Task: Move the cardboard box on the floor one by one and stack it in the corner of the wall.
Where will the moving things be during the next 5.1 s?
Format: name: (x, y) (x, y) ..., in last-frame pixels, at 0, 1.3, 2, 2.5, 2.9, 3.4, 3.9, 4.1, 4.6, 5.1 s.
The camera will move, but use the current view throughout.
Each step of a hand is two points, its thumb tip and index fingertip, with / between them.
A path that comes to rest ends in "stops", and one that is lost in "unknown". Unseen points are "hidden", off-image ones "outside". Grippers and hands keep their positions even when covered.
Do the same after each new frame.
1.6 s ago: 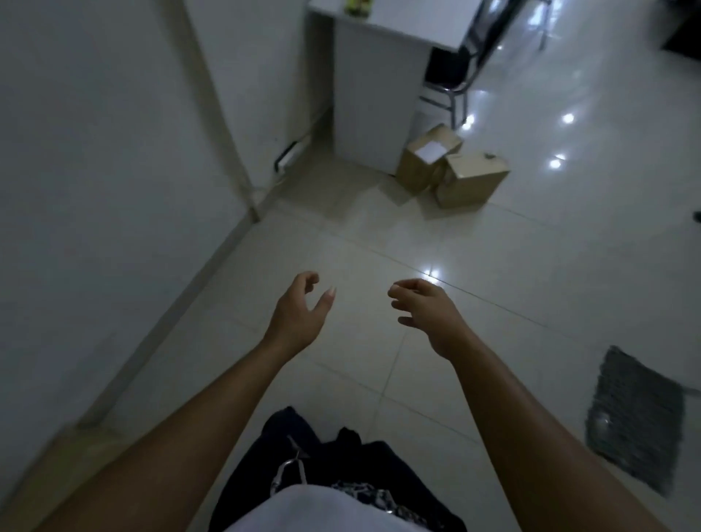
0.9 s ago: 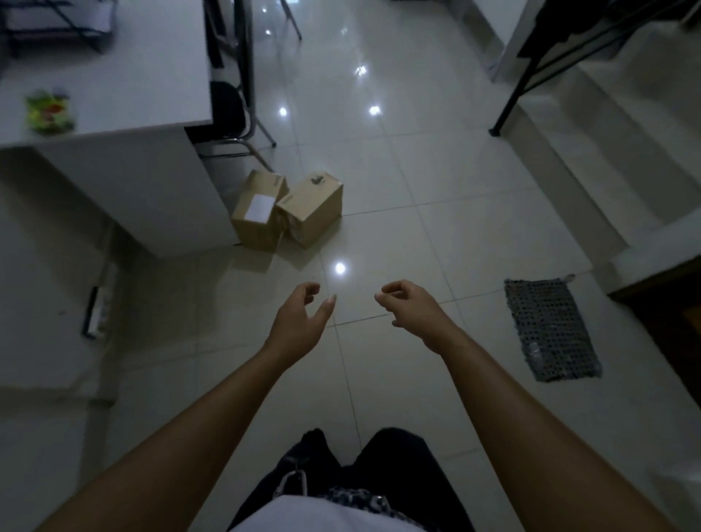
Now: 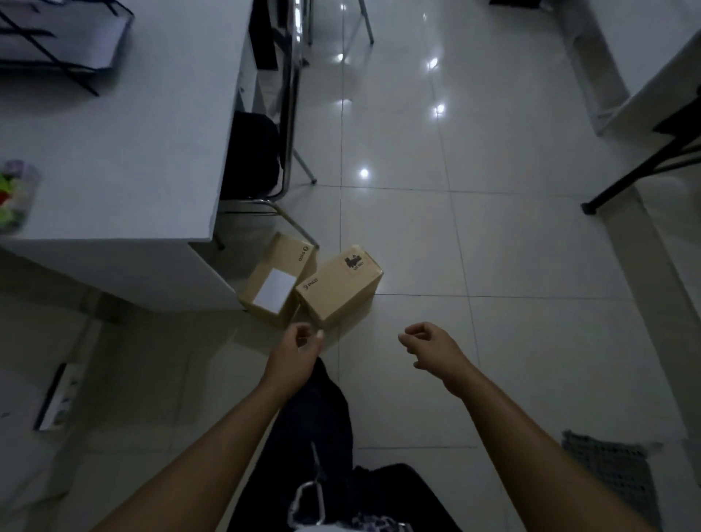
cardboard box with pale tape and battery warning label: (341, 285) (339, 284) (358, 280) (301, 346) outside outside hidden hidden hidden outside
left hand: (322, 330)/(312, 326) (319, 291)/(319, 298) (303, 279)/(323, 313) (259, 416)/(281, 421) outside unknown
right hand: (400, 333)/(404, 332) (355, 248)/(364, 260) (373, 224)/(382, 243) (317, 282)/(323, 286) outside outside outside unknown

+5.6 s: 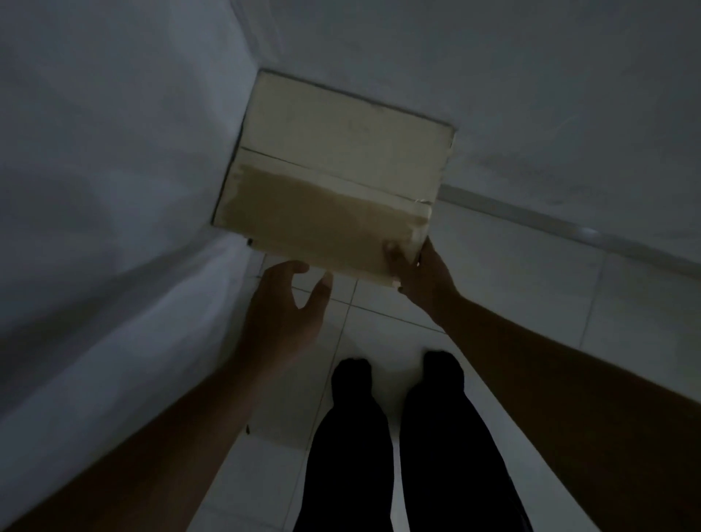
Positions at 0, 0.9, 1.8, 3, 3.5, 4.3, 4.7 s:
left hand: (328, 274)/(308, 260) outside unknown
right hand: (383, 239)/(406, 229) outside unknown

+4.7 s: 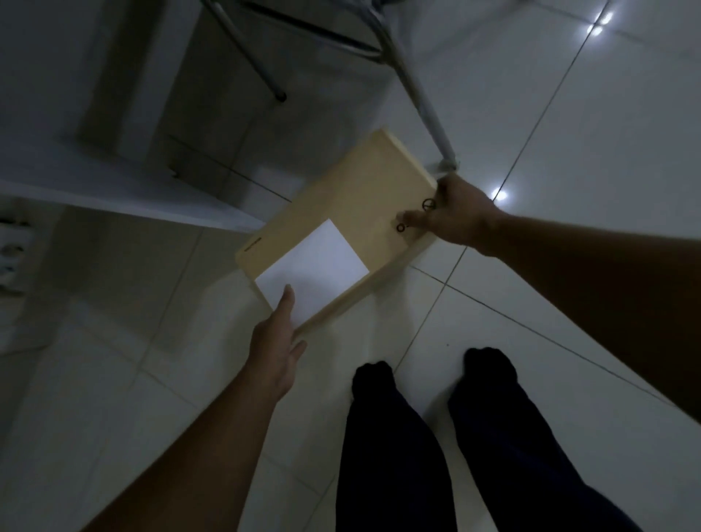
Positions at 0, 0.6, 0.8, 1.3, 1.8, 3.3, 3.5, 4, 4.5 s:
cardboard box with white label: (341, 231) (365, 414) hidden hidden hidden hidden outside outside outside
left hand: (292, 289)/(293, 304) outside unknown

